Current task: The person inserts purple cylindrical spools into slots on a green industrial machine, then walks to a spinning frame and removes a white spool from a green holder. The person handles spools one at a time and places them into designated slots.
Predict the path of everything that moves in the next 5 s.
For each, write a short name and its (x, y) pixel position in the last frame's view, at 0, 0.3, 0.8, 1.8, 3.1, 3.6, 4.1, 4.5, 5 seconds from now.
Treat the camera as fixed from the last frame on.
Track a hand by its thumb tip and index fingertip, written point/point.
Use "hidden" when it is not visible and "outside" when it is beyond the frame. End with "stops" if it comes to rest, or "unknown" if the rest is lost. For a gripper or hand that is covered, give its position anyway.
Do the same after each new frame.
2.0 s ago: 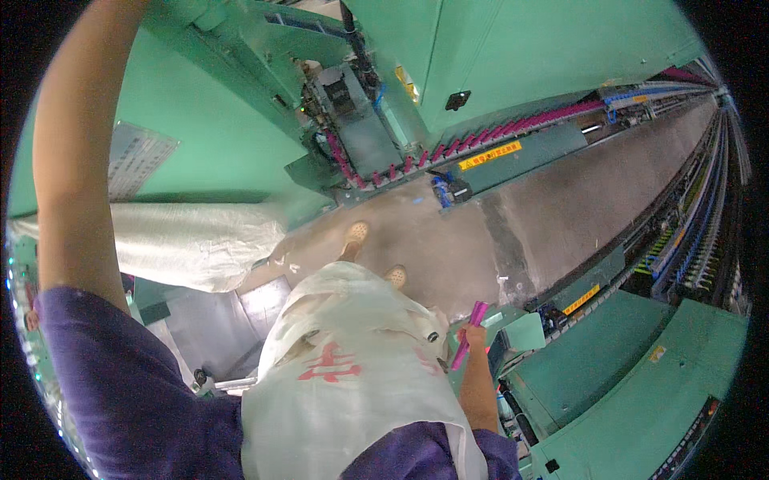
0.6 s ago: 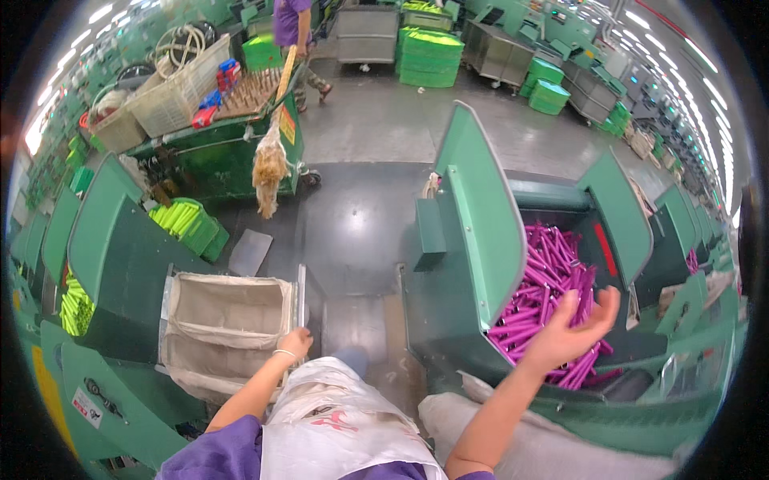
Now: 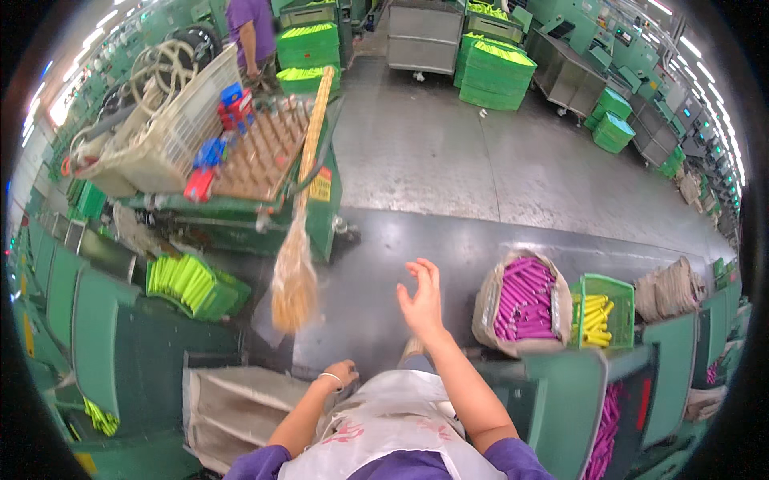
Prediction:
left hand: (358, 375)/(352, 366) (344, 312)/(339, 313) (367, 234)/(369, 242) (307, 104)/(312, 107) (205, 126)/(207, 129) (166, 163)/(167, 167) (139, 210)/(145, 210) (113, 263)/(119, 264) (104, 338)/(111, 342)
right hand: (405, 289)/(412, 269) (397, 172)/(399, 158) (427, 115)/(427, 116) (285, 70)/(284, 73) (155, 128)/(156, 129) (136, 158)/(136, 159) (79, 223)/(78, 224) (69, 260)/(68, 263) (56, 327)/(54, 330)

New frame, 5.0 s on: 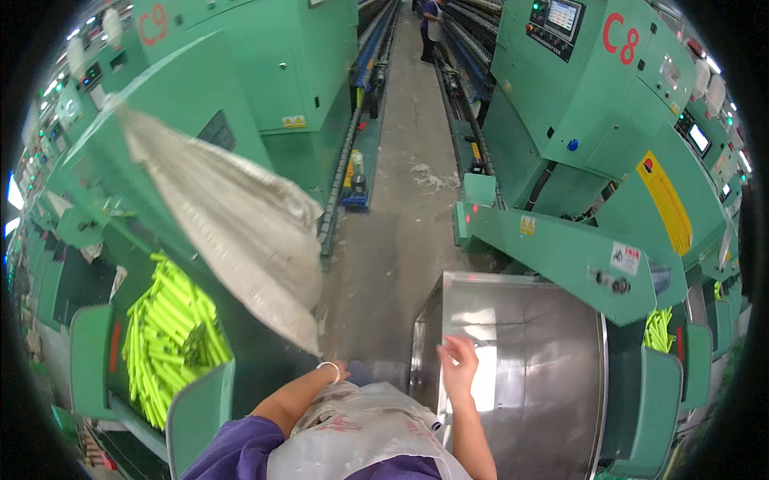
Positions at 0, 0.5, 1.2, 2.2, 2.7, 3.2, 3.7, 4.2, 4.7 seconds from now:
left hand: (350, 377)/(345, 373) (378, 233)/(374, 236) (347, 181)/(344, 186) (381, 87)/(380, 89) (405, 44)/(401, 44) outside outside outside outside
right hand: (443, 352)/(446, 341) (431, 190)/(434, 185) (447, 114)/(448, 113) (448, 81)/(448, 83) (443, 78)/(445, 78) (413, 41)/(412, 42) (404, 44)/(405, 44) (377, 39)/(376, 40) (377, 38)/(376, 38)

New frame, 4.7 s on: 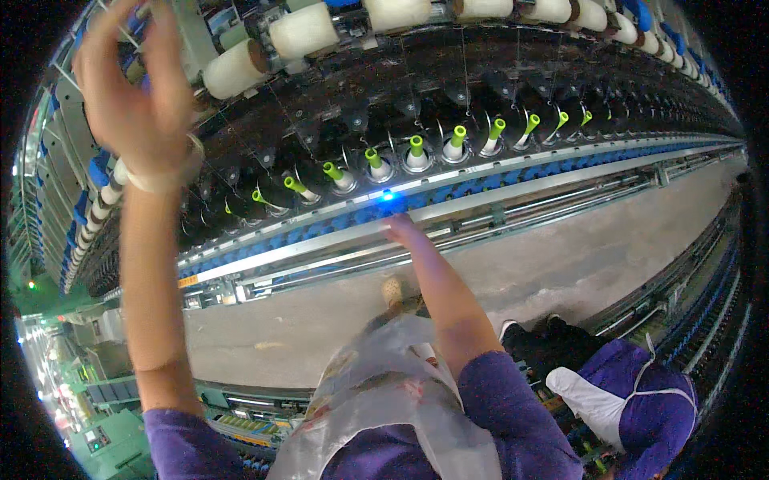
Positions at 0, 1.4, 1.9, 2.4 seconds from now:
white yarn spool with green tube: (376, 162) (374, 306) (371, 326) (418, 312)
left hand: (195, 30)/(187, 7) (302, 252)/(324, 234) (322, 268)/(337, 258) (415, 266)/(412, 252)
right hand: (384, 224)/(385, 220) (391, 328)/(373, 313) (379, 335)/(378, 328) (431, 331)/(430, 323)

